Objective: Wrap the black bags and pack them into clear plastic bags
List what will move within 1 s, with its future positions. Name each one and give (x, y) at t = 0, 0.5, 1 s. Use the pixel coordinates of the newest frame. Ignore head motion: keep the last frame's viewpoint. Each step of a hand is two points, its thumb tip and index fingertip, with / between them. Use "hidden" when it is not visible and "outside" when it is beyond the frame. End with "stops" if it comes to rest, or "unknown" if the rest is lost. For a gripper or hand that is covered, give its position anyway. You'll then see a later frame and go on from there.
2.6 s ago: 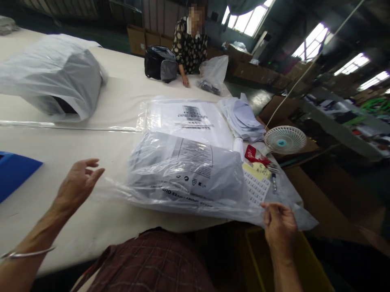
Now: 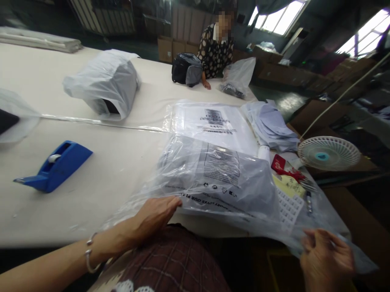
left hand: (172, 210)/(175, 215) (148, 206)/(151, 210) (175, 210)/(174, 204)

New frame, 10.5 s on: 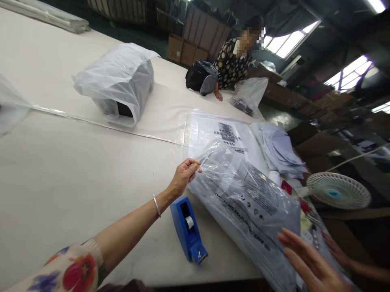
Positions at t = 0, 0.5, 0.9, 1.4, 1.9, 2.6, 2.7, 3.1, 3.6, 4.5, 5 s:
clear printed plastic bag with wrapped bag inside: (247, 199) (244, 196) (241, 194) (242, 195) (245, 196) (245, 193) (246, 193) (242, 192) (245, 198) (249, 204) (249, 205)
left hand: (199, 164)/(199, 166) (197, 166)/(200, 168) (198, 166)/(201, 167) (200, 166)/(202, 168) (203, 167)/(205, 169) (203, 166)/(203, 167) (202, 166)/(203, 167) (193, 158)/(193, 160) (188, 151)/(189, 153) (198, 148)/(196, 148) (204, 147)/(202, 148)
right hand: (282, 247)/(277, 232) (192, 176)/(198, 177) (194, 179)/(202, 177) (194, 191)/(205, 192) (199, 197)/(208, 198) (208, 213)/(220, 215) (208, 217)/(220, 217) (222, 230)/(230, 230) (219, 220)/(226, 203) (287, 273)/(285, 273) unknown

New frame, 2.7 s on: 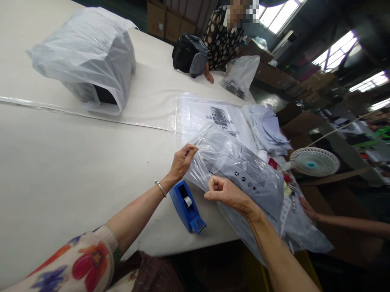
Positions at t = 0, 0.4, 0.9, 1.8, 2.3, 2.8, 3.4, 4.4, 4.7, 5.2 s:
clear printed plastic bag with wrapped bag inside: (238, 170) (234, 170) (237, 175) (240, 180) (240, 181) (239, 178) (239, 170) (245, 173) (257, 182) (270, 186)
left hand: (196, 149)/(196, 151) (185, 143)/(186, 145) (180, 136)/(182, 138) (191, 132)/(188, 133) (196, 131)/(195, 132) (198, 140)/(194, 138) (245, 191)/(247, 188) (250, 194)/(246, 193) (254, 194)/(250, 194) (272, 216)/(265, 209)
right hand: (204, 195)/(215, 193) (217, 204)/(224, 203) (214, 196)/(219, 181) (270, 229)/(268, 229) unknown

